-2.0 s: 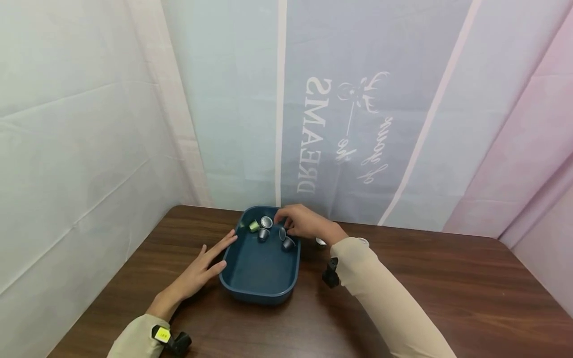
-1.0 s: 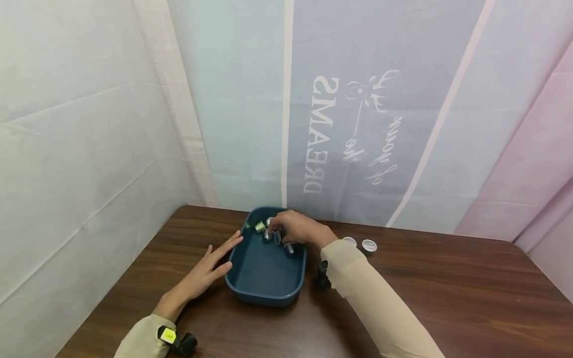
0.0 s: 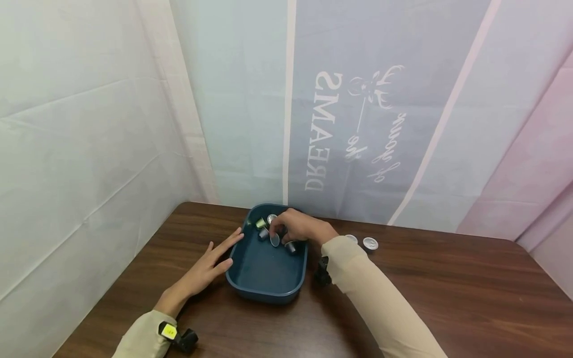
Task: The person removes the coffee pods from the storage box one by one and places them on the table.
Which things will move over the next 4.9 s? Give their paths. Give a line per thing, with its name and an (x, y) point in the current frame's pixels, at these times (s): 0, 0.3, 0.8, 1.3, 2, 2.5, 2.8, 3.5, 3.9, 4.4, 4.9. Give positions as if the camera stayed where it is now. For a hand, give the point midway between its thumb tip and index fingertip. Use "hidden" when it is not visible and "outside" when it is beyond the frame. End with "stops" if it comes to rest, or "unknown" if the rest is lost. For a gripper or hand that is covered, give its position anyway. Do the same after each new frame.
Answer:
dark coffee pod with silver lid: (276, 239) (278, 232) (286, 220) (298, 215) (331, 215) (362, 221) (381, 226) (396, 243) (394, 247) stops
right hand: (279, 243) (282, 236) (291, 224) (303, 220) (337, 222) (368, 228) (387, 233) (400, 247) (399, 252) stops

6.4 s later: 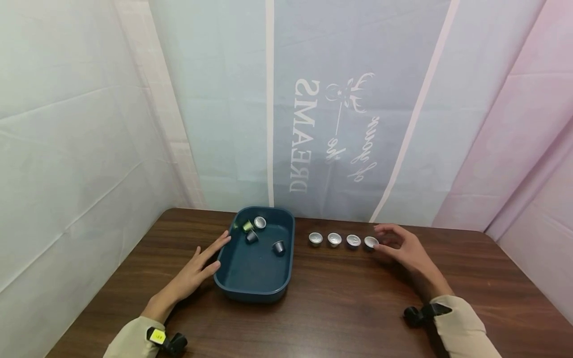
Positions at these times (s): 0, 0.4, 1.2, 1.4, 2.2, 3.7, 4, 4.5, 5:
dark coffee pod with silver lid: (278, 248) (278, 248) (278, 248) (278, 248) (278, 248) (275, 253) (270, 253) (264, 254) (261, 256)
right hand: (382, 240) (374, 237) (334, 228) (323, 230) (286, 239) (269, 249) (265, 251) (262, 256) (264, 259)

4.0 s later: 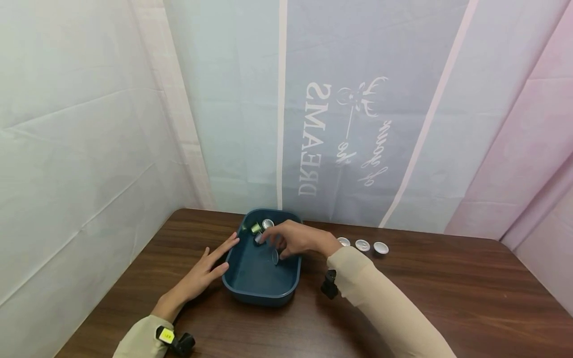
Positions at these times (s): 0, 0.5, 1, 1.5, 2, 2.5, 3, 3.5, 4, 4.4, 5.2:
dark coffee pod with silver lid: (278, 256) (272, 256) (269, 258) (270, 258) (270, 246) (280, 235) (301, 227) (320, 231) (331, 243) (329, 254) (326, 263)
right hand: (273, 254) (270, 258) (272, 261) (273, 262) (273, 250) (284, 238) (306, 231) (325, 236) (335, 248) (333, 258) (331, 268)

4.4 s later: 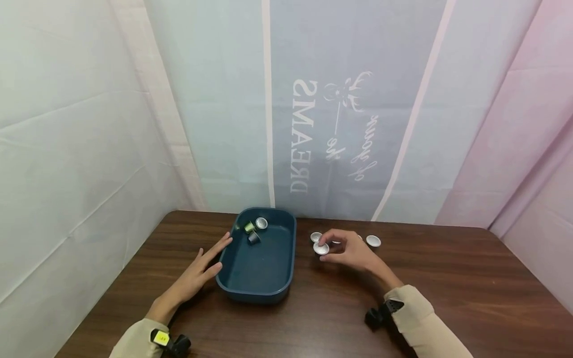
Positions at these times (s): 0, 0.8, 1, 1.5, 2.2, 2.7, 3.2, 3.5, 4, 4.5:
right hand: (325, 254) (324, 263) (324, 264) (324, 265) (324, 266) (325, 265) (326, 254) (317, 243) (291, 234) (270, 236)

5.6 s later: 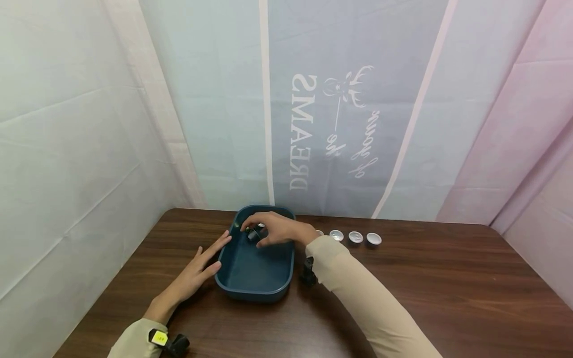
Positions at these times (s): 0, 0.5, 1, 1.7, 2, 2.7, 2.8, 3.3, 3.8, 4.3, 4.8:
dark coffee pod with silver lid: (253, 236) (256, 242) (254, 243) (256, 246) (257, 247) (261, 235) (264, 232) (285, 227) (309, 229) (330, 236) (343, 248)
right hand: (251, 240) (257, 238) (258, 242) (258, 250) (259, 253) (262, 238) (265, 235) (286, 230) (311, 232) (332, 240) (345, 253)

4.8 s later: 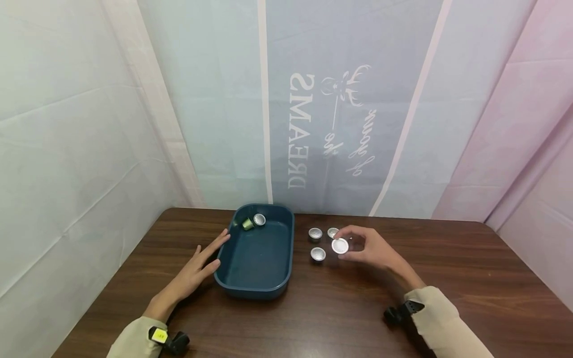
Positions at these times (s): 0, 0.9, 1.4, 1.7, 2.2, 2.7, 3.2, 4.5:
right hand: (342, 250) (342, 262) (342, 262) (341, 262) (342, 260) (345, 253) (333, 236) (268, 224)

